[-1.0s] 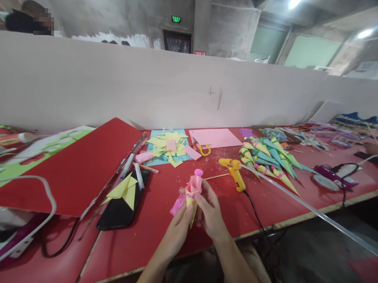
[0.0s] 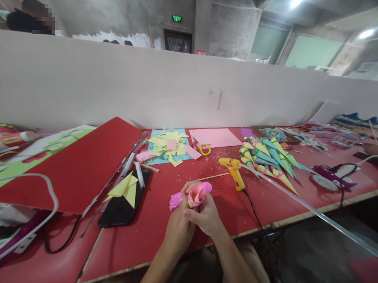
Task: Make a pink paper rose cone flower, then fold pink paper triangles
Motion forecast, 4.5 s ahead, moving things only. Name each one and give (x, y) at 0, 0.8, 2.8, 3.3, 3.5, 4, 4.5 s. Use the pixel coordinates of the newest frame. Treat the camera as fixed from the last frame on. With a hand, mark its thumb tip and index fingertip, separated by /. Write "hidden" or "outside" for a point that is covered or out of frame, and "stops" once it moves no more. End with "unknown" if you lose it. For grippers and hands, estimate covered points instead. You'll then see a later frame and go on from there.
pink paper rose in a yellow cone: (197, 196) (191, 206) (192, 222) (189, 224) (190, 226) (193, 218) (199, 201)
right hand: (183, 210)/(187, 194) (176, 217)/(184, 184) (174, 236)/(173, 222) (170, 240)/(170, 211) (171, 238)/(172, 222) (173, 232)/(176, 215) (190, 210)/(188, 193)

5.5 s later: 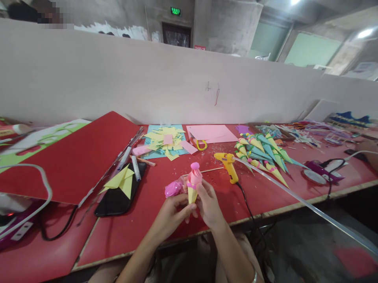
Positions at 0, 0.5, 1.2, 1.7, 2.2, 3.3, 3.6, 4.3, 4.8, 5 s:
pink paper rose in a yellow cone: (194, 184) (194, 183) (188, 179) (188, 178) (187, 179) (177, 190) (174, 189) (180, 182) (176, 180) (176, 179)
left hand: (199, 204)/(198, 211) (195, 199)/(194, 208) (191, 195)/(192, 201) (190, 196)/(193, 198) (189, 194)/(190, 200) (191, 192)/(180, 162) (192, 187)/(186, 169) (193, 182)/(189, 163) (184, 176)/(180, 162) (182, 174)/(179, 160)
right hand: (195, 184)/(184, 181) (189, 186)/(183, 182) (185, 189)/(181, 188) (184, 189)/(180, 182) (185, 188)/(182, 188) (179, 198)/(171, 189) (179, 199)/(173, 196) (181, 199)/(181, 213) (177, 198)/(176, 218) (178, 198)/(175, 212)

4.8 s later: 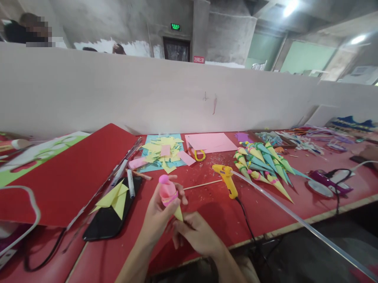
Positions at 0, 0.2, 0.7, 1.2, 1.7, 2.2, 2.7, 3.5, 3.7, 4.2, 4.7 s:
pink paper rose in a yellow cone: (171, 199) (171, 197) (175, 198) (172, 200) (170, 202) (167, 203) (162, 209) (166, 198) (160, 203) (155, 207) (156, 205)
left hand: (179, 196)/(176, 178) (178, 193)/(175, 176) (183, 203)/(178, 177) (180, 202)/(182, 180) (180, 205)/(176, 176) (178, 200)/(171, 175) (179, 212)/(175, 180) (173, 203)/(162, 178) (173, 203)/(162, 176) (167, 202)/(157, 178) (170, 204)/(160, 179)
right hand: (172, 220)/(171, 243) (174, 219)/(171, 234) (176, 217)/(177, 230) (174, 221)/(173, 234) (173, 223)/(172, 238) (171, 225)/(174, 241) (164, 235)/(167, 252) (175, 212)/(169, 216) (174, 214)/(167, 211) (168, 221)/(164, 223) (170, 220)/(166, 231)

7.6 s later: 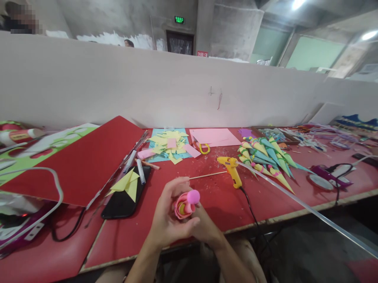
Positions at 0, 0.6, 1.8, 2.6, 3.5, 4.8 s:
pink paper rose in a yellow cone: (184, 207) (184, 193) (176, 187) (169, 191) (164, 187) (269, 172)
left hand: (201, 220)/(188, 181) (185, 196)/(193, 179) (186, 193)/(184, 176) (183, 192)/(180, 166) (168, 187)/(168, 172) (166, 214)/(167, 197)

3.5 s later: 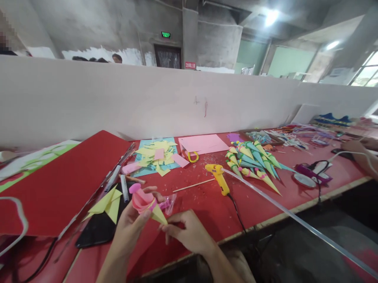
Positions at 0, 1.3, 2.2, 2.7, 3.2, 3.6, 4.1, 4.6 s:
pink paper rose in a yellow cone: (148, 205) (257, 177) (249, 167) stops
left hand: (149, 207)/(152, 189) (151, 236)/(153, 216) (152, 238)/(158, 219) (163, 242)/(165, 214) (162, 244)/(164, 214) (164, 243)/(165, 214) (162, 243)/(165, 214) (104, 208)/(103, 200)
right hand: (161, 227)/(160, 245) (268, 198)/(265, 198) (259, 181)/(262, 176) (264, 196)/(261, 195) (262, 196)/(260, 195) (263, 195)/(261, 195) (264, 197)/(262, 195) (272, 214)/(269, 216)

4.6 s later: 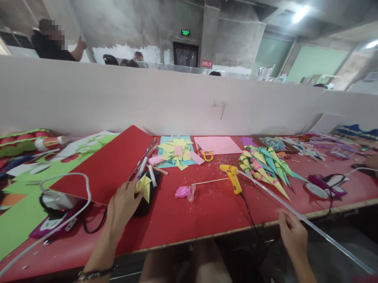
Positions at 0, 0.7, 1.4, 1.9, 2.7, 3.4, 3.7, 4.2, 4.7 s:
pink paper sheet: (217, 145) (217, 144) (217, 145) (191, 211) (209, 229) (208, 222) (207, 223) (205, 223) (203, 199)
left hand: (139, 188)/(137, 181) (143, 188)/(141, 184) (141, 189)/(140, 183) (179, 229)/(167, 196) (186, 250)/(194, 223) (192, 207)/(193, 195) (191, 208)/(193, 208) (198, 220)/(189, 226) (198, 210)/(198, 208)
right hand: (280, 213)/(276, 215) (197, 154)/(198, 151) (196, 149)/(196, 144) (228, 226)/(224, 218) (233, 237)/(224, 236) (232, 227)/(225, 227) (224, 216)/(224, 215) (218, 203)/(217, 195) (216, 201)/(211, 194)

